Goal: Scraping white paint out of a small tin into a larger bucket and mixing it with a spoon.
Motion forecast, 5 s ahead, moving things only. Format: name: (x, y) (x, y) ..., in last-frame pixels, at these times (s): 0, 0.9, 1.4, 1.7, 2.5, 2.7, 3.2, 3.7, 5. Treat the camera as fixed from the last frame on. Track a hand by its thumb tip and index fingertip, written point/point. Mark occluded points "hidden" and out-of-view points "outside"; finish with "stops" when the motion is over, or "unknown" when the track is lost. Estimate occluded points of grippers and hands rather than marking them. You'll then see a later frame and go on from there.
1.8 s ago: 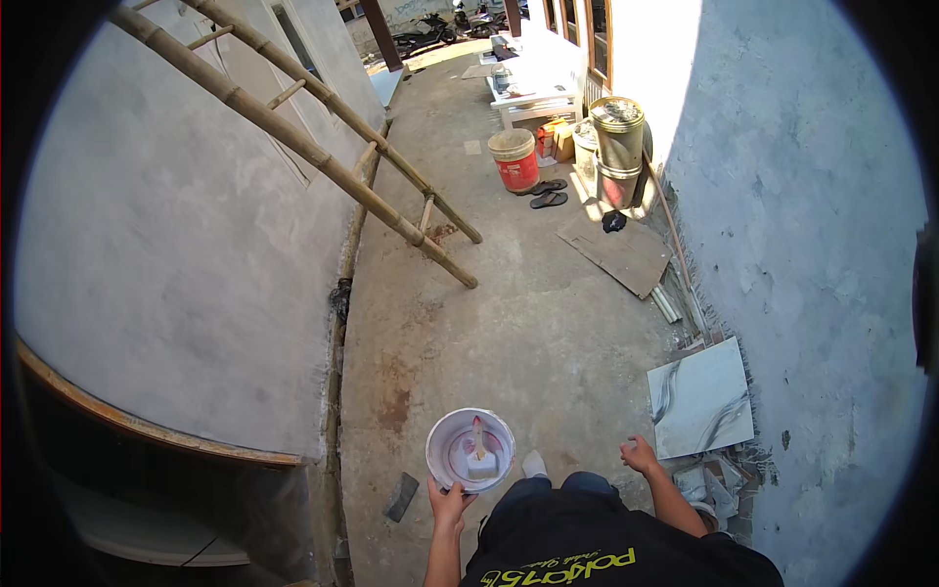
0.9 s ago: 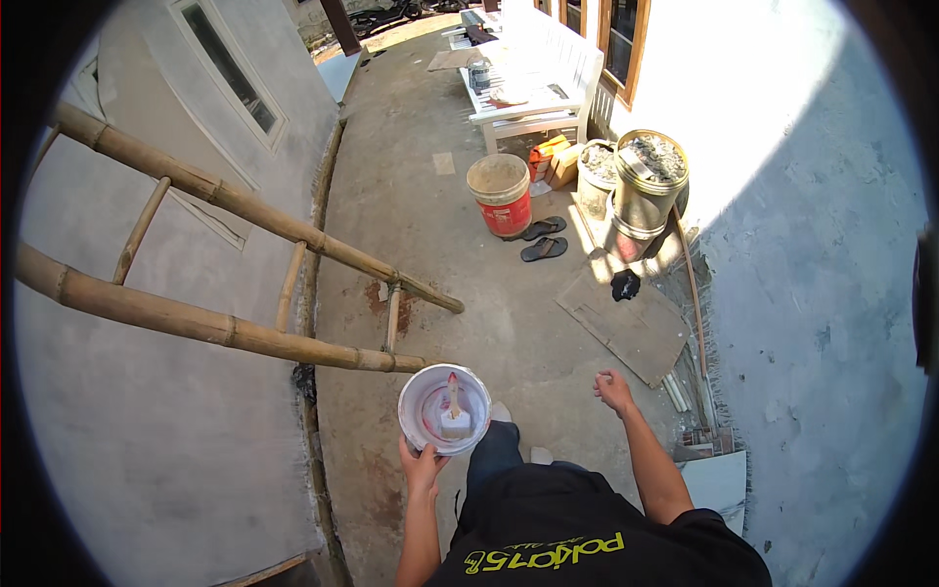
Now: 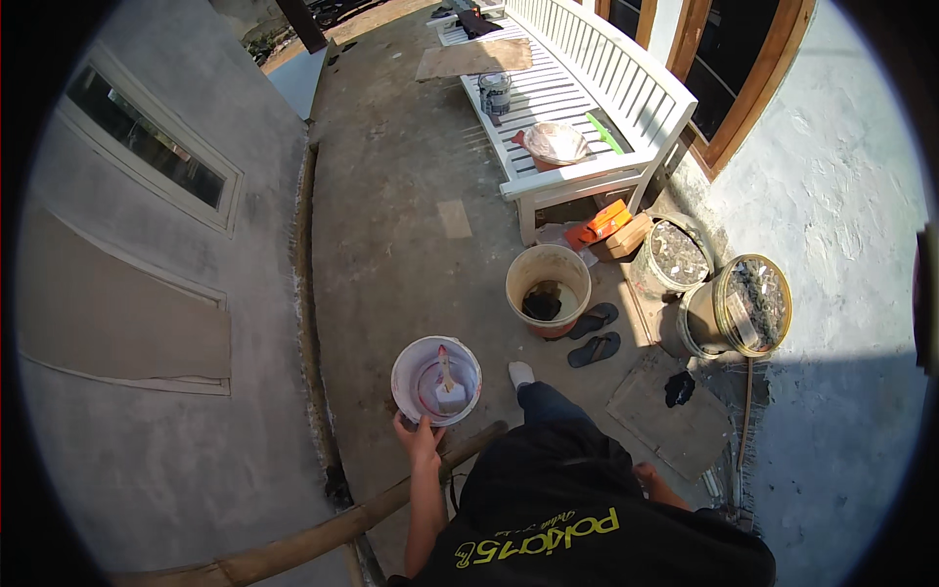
white and red plastic bucket with paintbrush: (436, 380) (416, 171) (488, 136) (514, 130) (525, 110) stops
white paint-coated spoon: hidden hidden (493, 91) (493, 91) (493, 91) (493, 91) (517, 97) (517, 95) (522, 90)
left hand: (427, 416)/(404, 408) (391, 184)/(380, 179) (439, 111)/(436, 115) (444, 96)/(442, 101) (478, 86)/(476, 90) (479, 92)/(478, 99) (489, 87)/(487, 89) (489, 86)/(492, 88) (495, 85)/(496, 87)
right hand: (629, 467)/(627, 470) (437, 175)/(454, 185) (501, 141)/(511, 146) (521, 133)/(531, 141) (498, 112)/(511, 116) (484, 105)/(493, 112) (496, 102)/(496, 107) (495, 100)/(497, 102) (498, 95)/(502, 100)

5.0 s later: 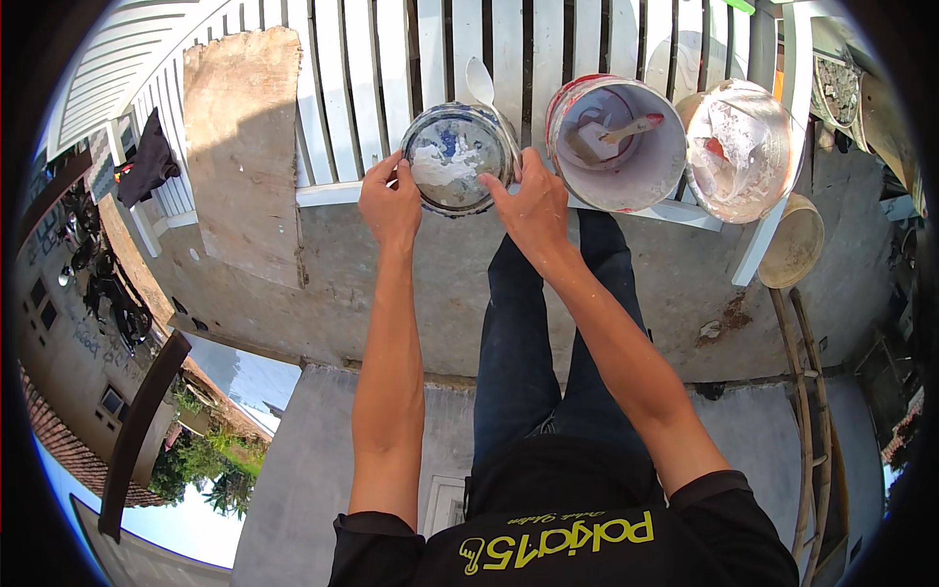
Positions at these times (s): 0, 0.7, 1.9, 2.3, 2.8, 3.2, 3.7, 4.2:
white paint-coated spoon: (490, 100) (490, 106) (411, 95) (408, 95) (408, 97) (409, 93) (432, 81) (439, 62)
left hand: (404, 160)/(400, 151) (413, 182)/(416, 177) (453, 179)/(454, 173) (463, 176)/(459, 169) (453, 181)/(452, 181) (461, 182)/(455, 169) (471, 177)/(461, 161) (437, 183)/(428, 169)
right hand: (488, 180)/(517, 178) (502, 180)/(529, 177) (436, 161)/(470, 146) (440, 164)/(473, 142) (444, 165)/(467, 141) (442, 169)/(470, 139) (453, 162)/(486, 132) (492, 117)/(495, 105)

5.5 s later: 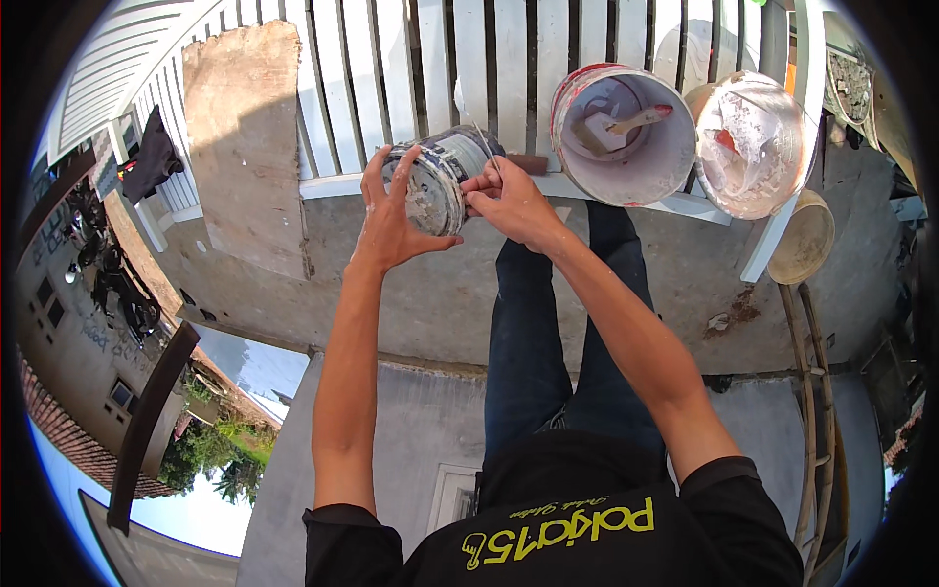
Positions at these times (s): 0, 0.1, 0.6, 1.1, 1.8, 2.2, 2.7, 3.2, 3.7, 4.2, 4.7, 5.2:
small paint-smeared dark tin: (440, 179) (437, 183) (449, 183) (454, 195) (466, 197) (472, 204) (427, 185) (442, 152) (459, 152) (464, 150) (471, 146) (467, 143)
white paint-coated spoon: (469, 122) (460, 128) (458, 129) (460, 158) (508, 140) (504, 95) (507, 148) (525, 180) (543, 209) (536, 213) (523, 211) (529, 200)
left hand: (459, 244)/(420, 147) (451, 250)/(410, 154) (464, 246)/(424, 161) (478, 257)/(440, 189) (430, 202)/(417, 187) (431, 211)/(424, 201) (385, 219)/(391, 213) (445, 198)/(463, 191) (478, 195)/(491, 193) (463, 181)/(366, 134) (486, 204)/(424, 105) (481, 202)/(422, 106)
right hand: (462, 193)/(488, 187) (451, 206)/(479, 195) (449, 215)/(481, 204) (469, 240)/(494, 228) (508, 209)/(533, 206) (512, 126)/(522, 141) (535, 195)/(526, 199) (561, 227)/(552, 235) (578, 241)/(563, 240) (568, 249)/(556, 251) (536, 241)/(531, 235) (541, 246)/(540, 236)

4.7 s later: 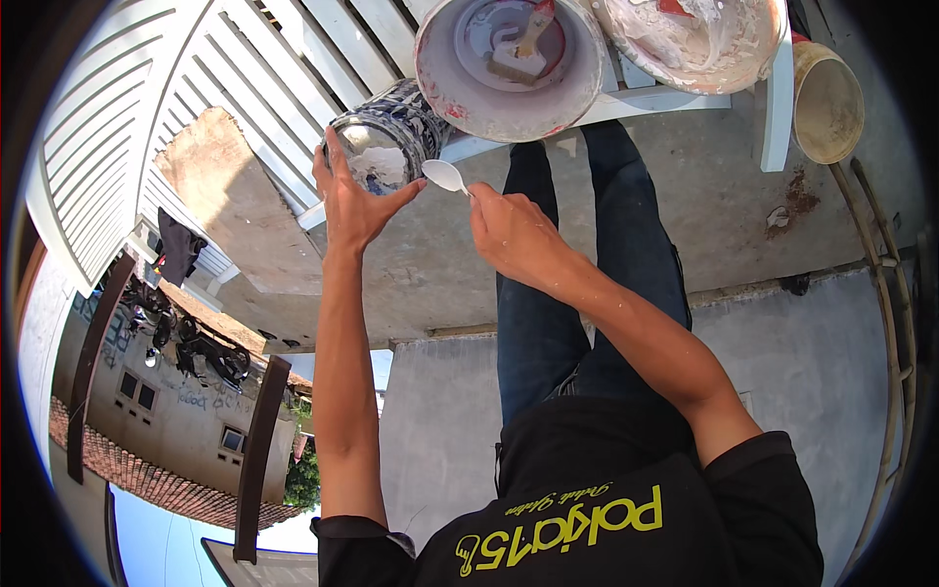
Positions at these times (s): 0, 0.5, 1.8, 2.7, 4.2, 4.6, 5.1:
right hand: (476, 208)/(477, 200) (474, 213)/(477, 201) (475, 218)/(478, 202) (490, 191)/(488, 188) (475, 202)/(481, 201) (478, 206)/(482, 202) (482, 189)/(488, 193)

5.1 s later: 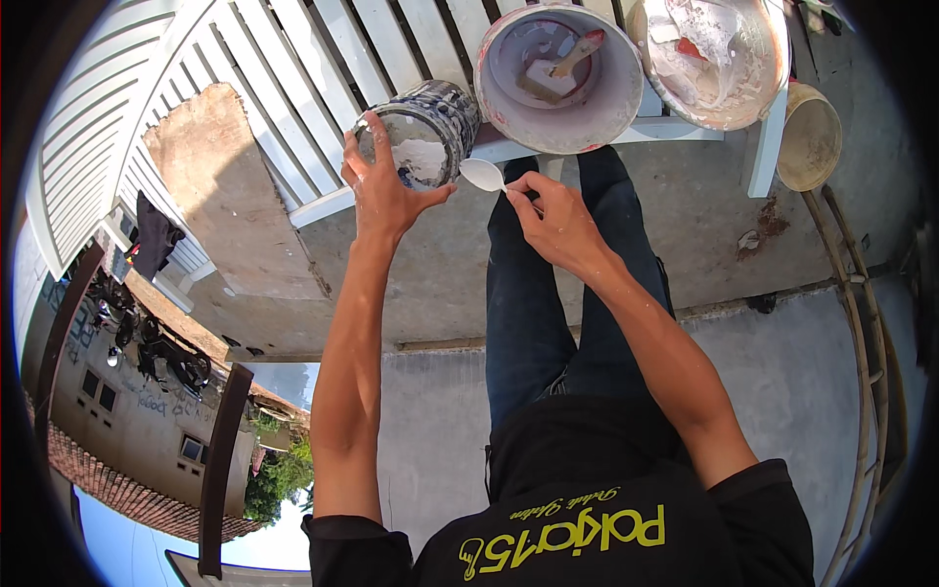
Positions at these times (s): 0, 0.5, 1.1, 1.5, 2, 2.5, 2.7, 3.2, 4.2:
right hand: (515, 193)/(516, 198) (509, 202)/(508, 206) (522, 179)/(522, 182) (517, 193)/(514, 205) (511, 201)/(513, 203) (510, 192)/(513, 193) (512, 176)/(514, 175) (520, 182)/(514, 187) (510, 200)/(512, 190)

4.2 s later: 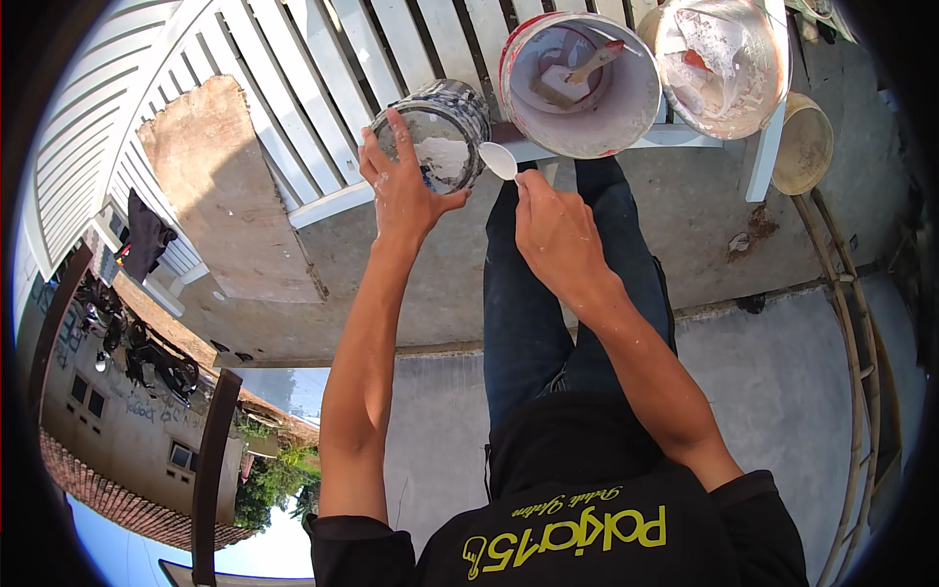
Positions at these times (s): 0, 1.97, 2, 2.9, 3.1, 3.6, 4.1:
white paint-coated spoon: (503, 166) (500, 157) (501, 157) (517, 165) (517, 165) (506, 185) (492, 165)
left hand: (461, 195)/(390, 109) (471, 188)/(397, 109) (471, 190)/(397, 110) (465, 189)/(393, 112) (463, 190)/(391, 111) (461, 189)/(388, 112) (431, 182)/(370, 114)
right hand: (531, 202)/(530, 192) (508, 198)/(512, 192) (512, 197)/(516, 191) (534, 173)/(529, 173) (538, 175)/(531, 173) (521, 214)/(515, 202) (489, 204)/(513, 224)

